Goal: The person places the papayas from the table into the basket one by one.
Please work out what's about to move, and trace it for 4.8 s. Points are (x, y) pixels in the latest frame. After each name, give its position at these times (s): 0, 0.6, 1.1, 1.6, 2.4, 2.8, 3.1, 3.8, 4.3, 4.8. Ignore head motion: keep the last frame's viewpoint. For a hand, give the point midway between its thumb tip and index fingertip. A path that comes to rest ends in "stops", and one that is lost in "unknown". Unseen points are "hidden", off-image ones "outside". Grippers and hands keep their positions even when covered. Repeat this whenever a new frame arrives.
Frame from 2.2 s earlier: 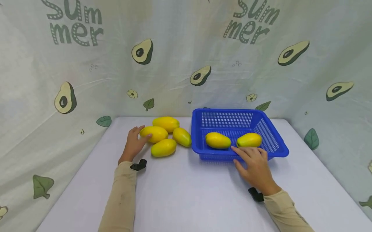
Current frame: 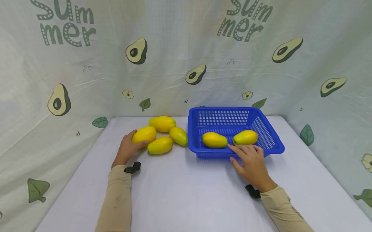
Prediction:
large yellow papaya: (144, 135) (141, 135) (140, 133) (142, 131) (144, 128) (149, 125) (154, 124) (162, 120) (166, 118) (173, 114)
left hand: (140, 136) (136, 135) (135, 132) (137, 129) (140, 127) (145, 124) (150, 123) (159, 119) (164, 115) (171, 112)

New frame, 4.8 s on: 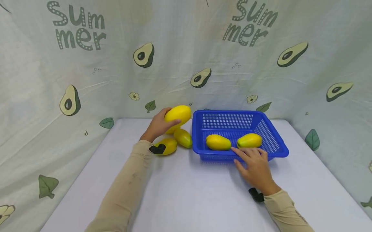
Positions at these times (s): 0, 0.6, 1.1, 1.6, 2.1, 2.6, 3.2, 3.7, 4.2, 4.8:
large yellow papaya: (178, 116) (190, 113) (203, 109) (216, 110) (225, 111) (233, 115) (240, 117) (245, 117) (231, 134) (231, 134)
left hand: (176, 113) (189, 111) (202, 108) (215, 107) (224, 108) (233, 113) (240, 115) (244, 114) (234, 109) (208, 112)

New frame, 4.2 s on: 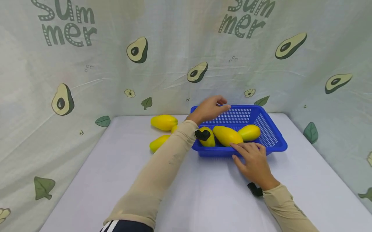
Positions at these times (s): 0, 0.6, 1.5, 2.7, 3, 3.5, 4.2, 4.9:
left hand: (231, 105) (205, 108) (176, 127) (160, 136) (161, 137) (162, 137) (163, 141) (165, 143)

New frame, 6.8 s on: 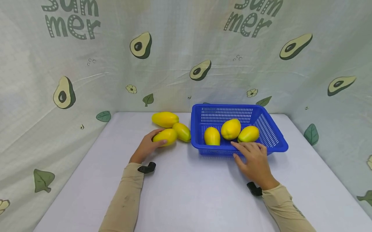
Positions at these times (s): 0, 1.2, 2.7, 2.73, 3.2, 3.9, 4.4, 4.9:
yellow papaya: (165, 137) (169, 129) (180, 120) (181, 120) (187, 113) (197, 112) (206, 110) (212, 106)
left hand: (165, 135) (170, 126) (180, 117) (180, 116) (186, 111) (198, 108) (207, 107) (211, 103)

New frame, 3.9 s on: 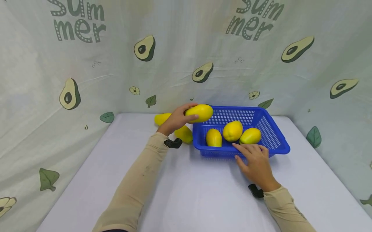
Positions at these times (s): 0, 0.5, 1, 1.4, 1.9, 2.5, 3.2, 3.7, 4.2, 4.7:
yellow papaya: (199, 113) (208, 111) (213, 108) (218, 106) (219, 106) (224, 105) (212, 125) stops
left hand: (200, 109) (208, 109) (213, 105) (217, 103) (218, 101) (222, 101) (224, 98) (214, 99) (199, 102) (185, 114)

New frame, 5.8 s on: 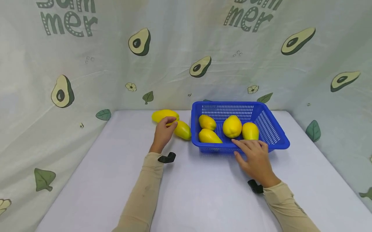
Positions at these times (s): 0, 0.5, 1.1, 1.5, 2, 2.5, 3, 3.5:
left hand: (176, 121) (178, 125) (180, 128) (180, 128) (183, 130) (184, 133) (185, 133) (181, 134)

